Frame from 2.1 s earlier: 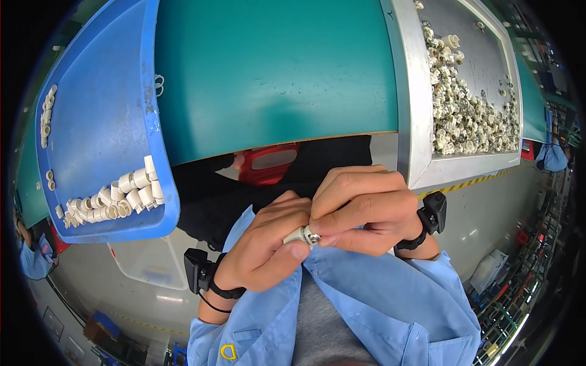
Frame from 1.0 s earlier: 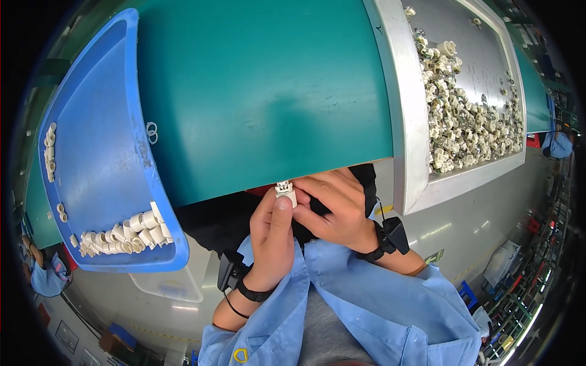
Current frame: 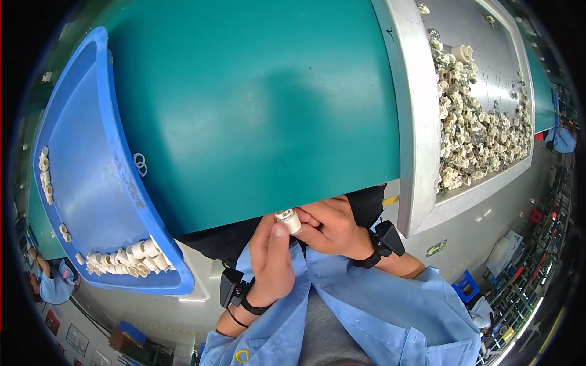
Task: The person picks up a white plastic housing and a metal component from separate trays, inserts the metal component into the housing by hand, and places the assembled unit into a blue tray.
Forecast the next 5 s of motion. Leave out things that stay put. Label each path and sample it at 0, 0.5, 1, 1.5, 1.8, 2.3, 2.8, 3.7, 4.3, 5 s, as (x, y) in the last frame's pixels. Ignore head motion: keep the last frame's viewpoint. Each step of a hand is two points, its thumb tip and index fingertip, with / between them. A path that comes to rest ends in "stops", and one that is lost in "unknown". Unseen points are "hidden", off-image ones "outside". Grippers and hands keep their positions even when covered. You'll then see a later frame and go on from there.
white plastic housing: (289, 222) (291, 224) (288, 216) (357, 301) hidden outside hidden hidden hidden hidden
left hand: (281, 224)/(303, 217) (285, 229)/(304, 221) (283, 221)/(301, 211) (324, 289)/(350, 265) (302, 309)/(323, 276) (269, 293)/(280, 269) (284, 292)/(287, 272) (293, 276)/(297, 267) (66, 252)/(62, 246) (56, 192)/(51, 186)
right hand: (287, 228)/(285, 194) (288, 230)/(285, 204) (287, 227)/(281, 199) (359, 308)/(354, 299) unknown

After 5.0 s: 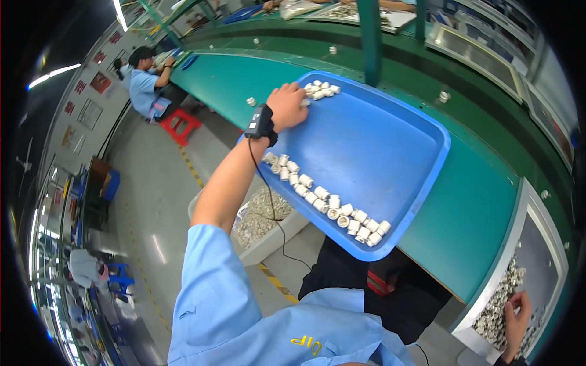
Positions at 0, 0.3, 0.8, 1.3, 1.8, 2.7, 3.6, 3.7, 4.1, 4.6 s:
white plastic housing: (305, 102) (327, 114) (403, 297) (421, 296) (420, 288) (422, 297) (424, 302) (424, 303) (429, 304) (431, 302)
small metal and plastic insert: hidden hidden (502, 303) (441, 311) (432, 298) (427, 304) (437, 305) (437, 305) (437, 308) (433, 305)
left hand: (300, 106)/(300, 98) (329, 118)/(330, 112) (407, 296)/(406, 305) (430, 304)/(428, 306) (426, 295)/(432, 298) (421, 297)/(435, 306) (424, 299)/(436, 297) (424, 300)/(435, 298) (434, 291)/(433, 304) (435, 294)/(434, 298)
right hand: (510, 306)/(513, 305) (524, 290)/(525, 288) (500, 306)/(508, 292) (438, 313)/(449, 307) (430, 305)/(441, 302) (432, 310)/(435, 299) (439, 312)/(445, 301) stops

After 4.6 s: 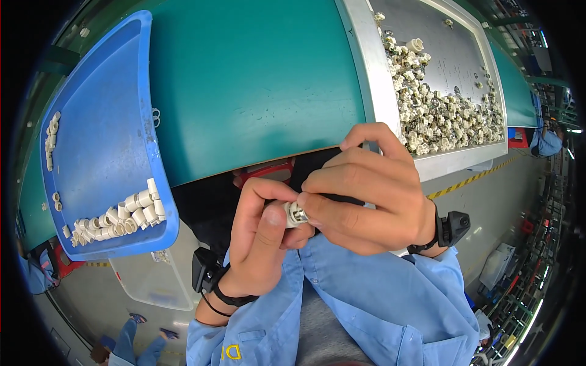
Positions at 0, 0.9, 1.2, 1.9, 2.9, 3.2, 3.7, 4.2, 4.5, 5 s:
white plastic housing: (290, 215) (284, 215) (285, 213) (275, 191) (236, 180) (225, 173) hidden hidden hidden (263, 199)
small metal and plastic insert: (299, 214) (280, 206) (282, 203) (274, 170) (247, 169) hidden hidden hidden hidden (267, 175)
left hand: (277, 207)/(297, 197) (277, 222)/(300, 218) (278, 215)/(301, 216) (268, 177)/(293, 187) (238, 179)/(264, 171) (239, 165)/(264, 156) (303, 152)/(318, 150) (335, 167)/(343, 165) (325, 171)/(329, 169) (264, 189)/(290, 191)
right hand: (316, 211)/(314, 201) (291, 218)/(283, 195) (291, 214)/(283, 193) (281, 194)/(285, 159) (253, 190)/(260, 175) (241, 186)/(252, 180) (240, 187)/(250, 185) (228, 211)/(225, 204) (318, 244)/(317, 252) (271, 201)/(273, 173)

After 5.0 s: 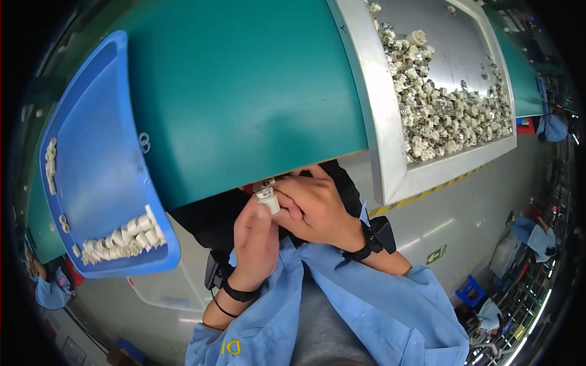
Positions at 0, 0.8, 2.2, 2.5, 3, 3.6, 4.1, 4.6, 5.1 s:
white plastic housing: (268, 201) (288, 365) hidden hidden hidden hidden hidden hidden hidden
small metal and plastic insert: (266, 188) (272, 294) hidden hidden hidden hidden hidden hidden hidden
white plastic housing: hidden hidden hidden hidden hidden (80, 163) (182, 214) (191, 246) (197, 266)
small metal and plastic insert: hidden hidden hidden hidden hidden (469, 66) (445, 92) (282, 281) (268, 252)
left hand: (262, 205)/(290, 203) (264, 306)/(286, 279) (79, 212)/(75, 210) (62, 178)/(54, 175) (61, 163)/(57, 154) (86, 164)/(83, 156) (207, 215)/(224, 212) (263, 248)/(265, 212) (264, 262)/(266, 239)
right hand: (272, 213)/(272, 184) (283, 305)/(272, 300) outside (485, 24)/(485, 17) (468, 95)/(468, 84) (470, 72)/(466, 67) (455, 99)/(440, 70) (285, 234)/(232, 245) (308, 276)/(273, 321)

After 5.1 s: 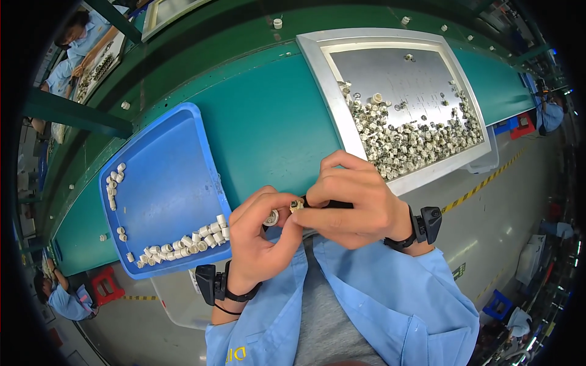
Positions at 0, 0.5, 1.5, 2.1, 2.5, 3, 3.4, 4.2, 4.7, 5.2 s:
white plastic housing: (270, 217) (274, 225) (270, 232) (283, 232) (279, 230) (280, 234) (281, 233) (314, 239) (306, 225) (295, 214)
small metal and plastic insert: (298, 205) (295, 221) (289, 220) (303, 229) (294, 225) (285, 231) (284, 230) (313, 232) (305, 218) (293, 206)
left hand: (296, 216)/(297, 202) (290, 226)/(295, 218) (293, 228)/(292, 214) (303, 235)/(305, 222) (247, 211)/(288, 188) (250, 192)/(295, 192) (271, 191)/(298, 191) (307, 234)/(326, 232) (302, 224)/(318, 228) (287, 212)/(305, 215)
right hand: (312, 218)/(300, 215) (307, 219)/(306, 215) (303, 227)/(306, 220) (314, 228)/(306, 220) (307, 223)/(299, 215) (299, 231)/(292, 228) (300, 228)/(294, 225) (316, 243)/(315, 230) (311, 231)/(310, 215) (300, 217)/(299, 198)

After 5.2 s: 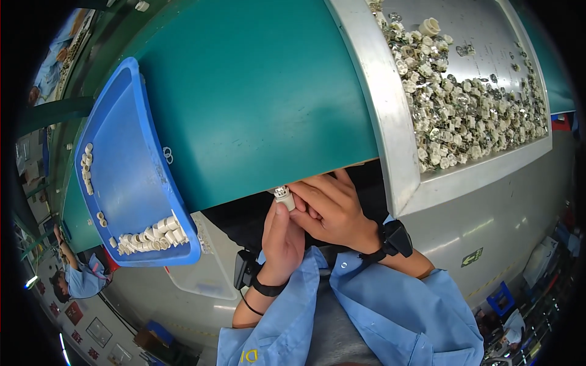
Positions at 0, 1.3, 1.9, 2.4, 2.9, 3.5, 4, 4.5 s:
white plastic housing: (286, 200) (286, 192) (297, 290) (360, 125) outside outside hidden hidden
small metal and plastic insert: (281, 191) (287, 184) (312, 269) (442, 69) hidden hidden hidden hidden
white plastic housing: hidden hidden hidden hidden hidden hidden (90, 156) (145, 254)
small metal and plastic insert: hidden hidden hidden hidden hidden hidden (469, 71) (474, 53)
left hand: (271, 202)/(300, 205) (282, 190)/(303, 195) (286, 287)/(316, 284) (237, 317)/(278, 288) (131, 281)/(139, 278) (90, 181)/(84, 172) (88, 159)/(85, 151) (147, 265)/(145, 242)
right hand: (294, 206)/(290, 179) (297, 195)/(292, 174) (311, 285)/(293, 257) (406, 103)/(385, 45) outside outside (479, 81)/(477, 69) (472, 66)/(467, 51)

